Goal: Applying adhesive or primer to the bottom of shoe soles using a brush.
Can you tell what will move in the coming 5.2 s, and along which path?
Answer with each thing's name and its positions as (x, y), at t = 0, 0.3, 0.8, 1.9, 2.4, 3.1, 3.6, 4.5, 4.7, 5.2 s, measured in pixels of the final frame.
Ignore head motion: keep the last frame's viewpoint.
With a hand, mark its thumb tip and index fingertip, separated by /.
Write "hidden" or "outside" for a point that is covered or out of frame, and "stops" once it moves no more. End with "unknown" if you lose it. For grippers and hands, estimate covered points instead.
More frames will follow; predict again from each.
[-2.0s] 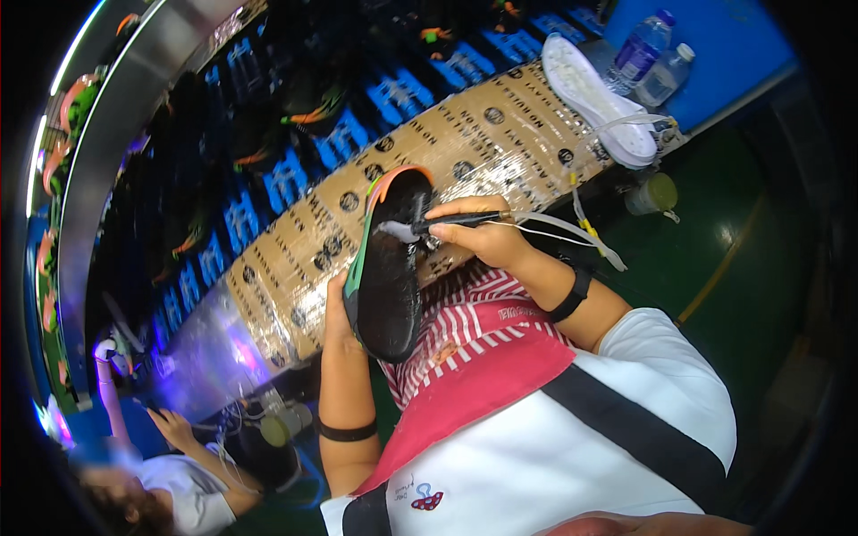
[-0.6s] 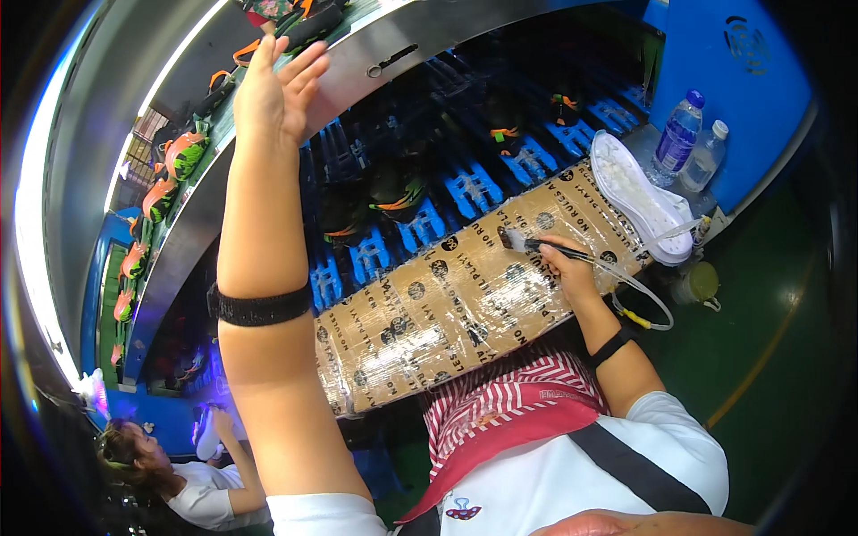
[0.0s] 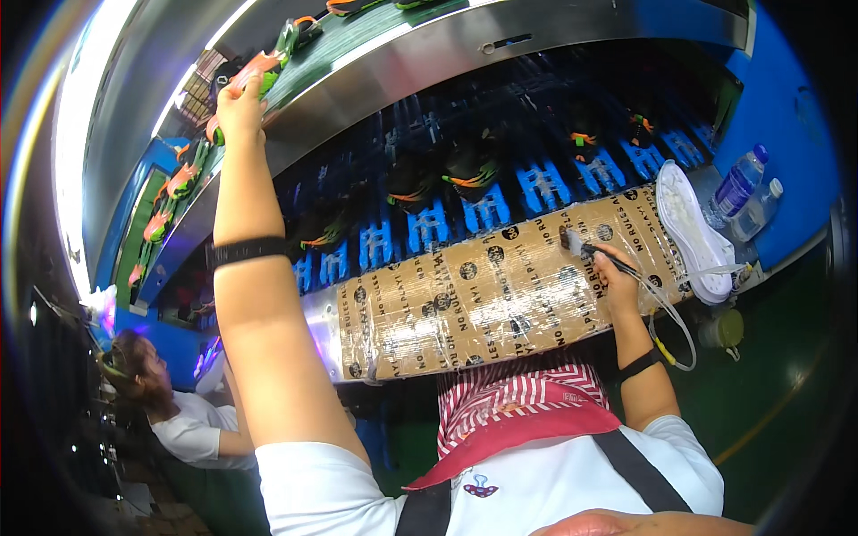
black glue brush with feed tube: (599, 255) (604, 251) (590, 269) (490, 334) (480, 367) (484, 382) (494, 379) (496, 390) (490, 376) (499, 388)
black sole with orange and green trim: (261, 70) (312, 159) (457, 294) (496, 321) (468, 316) (440, 304) (408, 302) (489, 306) (507, 315) (495, 323)
left hand: (255, 72)/(246, 76) (311, 254)/(300, 242) (421, 340)/(437, 330) (477, 337)/(508, 326) (457, 343)/(492, 331) (431, 329)/(471, 310) (398, 332)/(444, 303) (443, 320)/(464, 307) (460, 317)/(477, 310) (459, 316)/(476, 314)
right hand: (597, 254)/(596, 247) (604, 252)/(603, 244) (588, 266)/(586, 258) (489, 341)/(488, 326) (484, 370)/(478, 358) (482, 385)/(476, 373) (486, 390)/(475, 373) (494, 398)/(480, 388) (489, 389)/(478, 379) (502, 399)/(489, 391)

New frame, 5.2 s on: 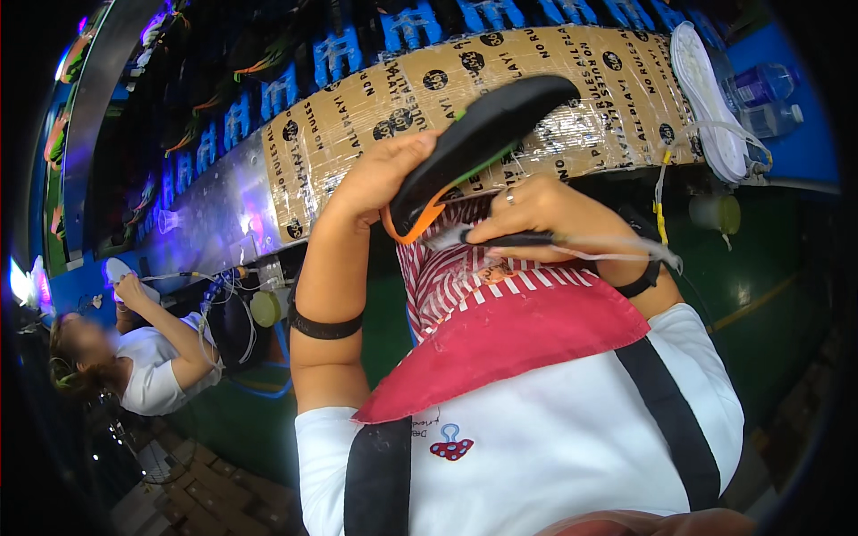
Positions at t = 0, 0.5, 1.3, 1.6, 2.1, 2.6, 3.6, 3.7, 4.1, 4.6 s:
black glue brush with feed tube: (496, 237) (531, 153) (496, 115) (474, 154) (465, 170) (469, 162) (466, 219) (469, 242) (480, 258) (473, 234)
black sole with orange and green trim: (476, 147) (391, 151) (463, 168) (441, 168) (435, 169) (418, 161) (338, 141) (341, 137) (397, 116) (453, 136)
left hand: (427, 137)/(448, 135) (351, 161)/(396, 132) (413, 187)/(464, 166) (404, 196)/(443, 168) (398, 195)/(438, 165) (368, 202)/(418, 160) (304, 200)/(361, 125) (300, 198)/(364, 122) (322, 161)/(380, 116) (382, 128)/(421, 123)
right hand: (500, 252)/(483, 242) (533, 170)/(523, 141) (480, 119)/(484, 97) (459, 164)/(458, 140) (451, 177)/(449, 152) (453, 180)/(451, 152) (462, 249)/(446, 227) (466, 266)/(446, 247) (475, 272)/(454, 253) (477, 262)/(459, 246)

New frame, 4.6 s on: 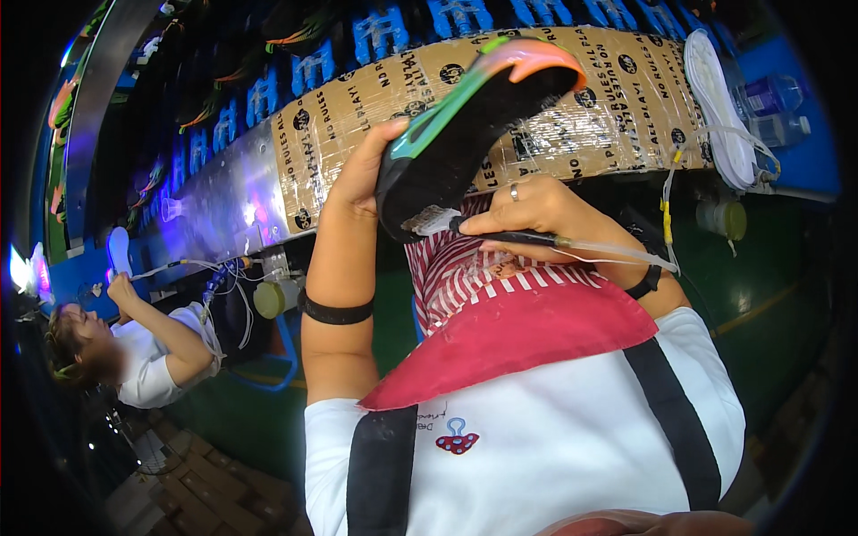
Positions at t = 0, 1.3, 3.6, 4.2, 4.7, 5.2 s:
black glue brush with feed tube: (489, 230) (537, 146) (632, 121) (636, 113) (617, 119) (535, 134)
black sole with orange and green trim: (469, 131) (465, 165) hidden hidden hidden hidden
black sole with orange and green trim: hidden hidden hidden (431, 125) (448, 119) (471, 149)
left hand: (397, 120)/(437, 117) (418, 143)/(465, 148) unknown
right hand: (492, 258)/(474, 242) (530, 153)/(526, 139) (638, 130)/(634, 113) (653, 122)/(643, 101) (626, 125)/(618, 104) (528, 148)/(535, 123)

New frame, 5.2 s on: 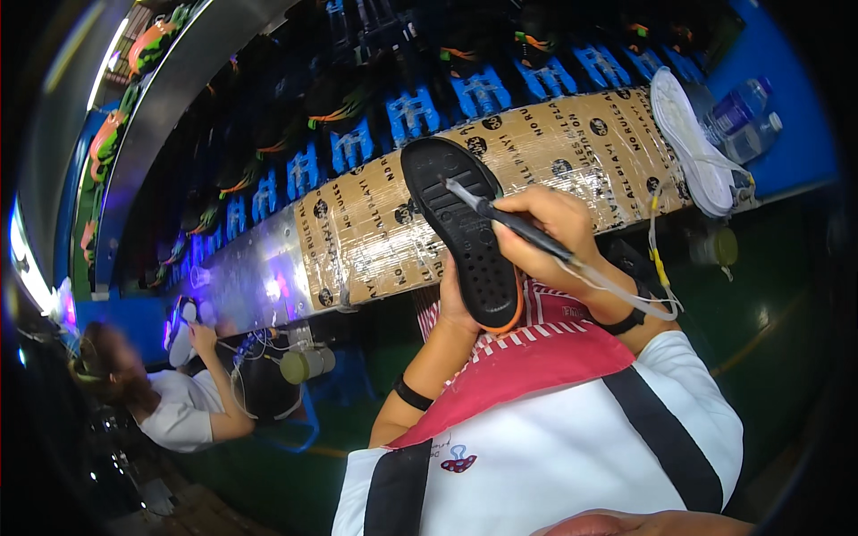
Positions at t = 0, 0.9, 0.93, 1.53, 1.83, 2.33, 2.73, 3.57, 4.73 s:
black glue brush with feed tube: (507, 220) (476, 262) (475, 260) (471, 310) (485, 264) (470, 281) (468, 290) (493, 314) (501, 282)
black sole with orange and green trim: (466, 232) (441, 236) (441, 236) (398, 220) (404, 225) (386, 222) (363, 227) (449, 207) (411, 196)
left hand: (450, 244)/(487, 228) (430, 258)/(463, 241) (428, 258)/(462, 242) (388, 255)/(438, 218) (395, 257)/(438, 222) (387, 259)/(430, 217) (363, 259)/(403, 213) (396, 234)/(426, 219) (387, 214)/(409, 204)
right hand: (503, 232)/(505, 211) (476, 284)/(469, 267) (477, 278)/(470, 260) (471, 316)/(463, 298) (476, 273)/(477, 251) (465, 301)/(459, 279) (469, 311)/(461, 292) (490, 330)/(474, 317) (504, 299)/(491, 282)

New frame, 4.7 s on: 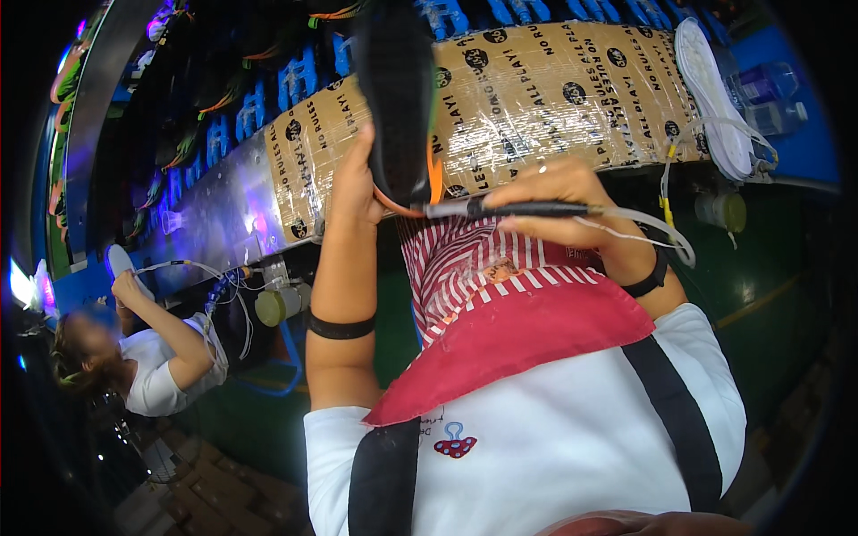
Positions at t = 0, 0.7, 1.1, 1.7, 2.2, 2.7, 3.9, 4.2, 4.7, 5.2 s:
black glue brush with feed tube: (507, 209) (517, 151) (489, 118) (460, 149) (452, 193) (460, 210) (484, 261) (476, 249) (483, 256) (476, 235)
black sole with orange and green trim: (399, 107) (425, 156) (463, 166) (455, 162) (427, 158) (380, 136) (391, 121) (429, 118) (449, 134) (475, 160)
left hand: (370, 127)/(397, 116) (378, 185)/(437, 149) (409, 189)/(465, 169) (405, 191)/(453, 160) (382, 196)/(433, 160) (353, 190)/(412, 130) (319, 164)/(381, 119) (350, 149)/(400, 120) (377, 127)/(423, 119) (424, 118)/(445, 132)
right hand: (508, 230)/(494, 209) (511, 158)/(504, 142) (469, 113)/(473, 95) (449, 156)/(451, 132) (444, 206)/(437, 181) (450, 228)/(440, 203) (478, 280)/(459, 262) (475, 267)/(458, 252) (482, 275)/(463, 260) (477, 255)/(464, 243)

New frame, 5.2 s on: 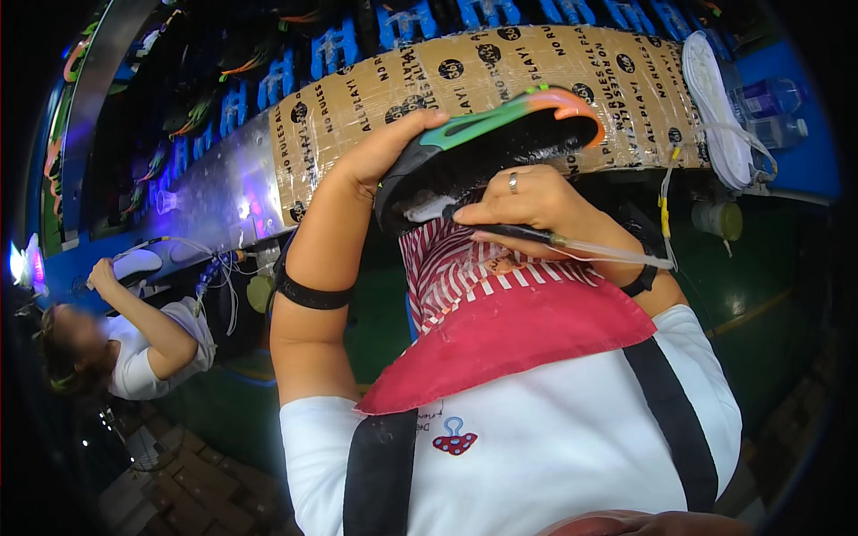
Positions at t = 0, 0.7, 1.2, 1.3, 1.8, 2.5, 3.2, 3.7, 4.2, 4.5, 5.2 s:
black glue brush with feed tube: (483, 222) (504, 181) (570, 110) (557, 134) (601, 114) (619, 132) (617, 140) (622, 121) (594, 119) (547, 137) (491, 152)
black sole with orange and green trim: (483, 150) (471, 152) (470, 128) (471, 125) (475, 68) hidden hidden hidden hidden hidden hidden
black sole with orange and green trim: hidden hidden hidden hidden hidden hidden hidden (427, 109) (446, 108) (446, 128) (456, 149)
left hand: (435, 106)/(453, 122) (424, 113)/(447, 127) (411, 119)/(468, 124) (412, 116)/(468, 121) (399, 108)/(456, 85) unknown
right hand: (482, 243)/(471, 230) (497, 197)/(491, 175) (546, 119)/(546, 105) (536, 139)/(537, 119) (594, 118)/(592, 104) (617, 135)/(613, 122) (615, 143)/(611, 130) (621, 124)/(618, 112) (598, 125)/(591, 109) (544, 149)/(540, 130) (490, 177)/(491, 149)

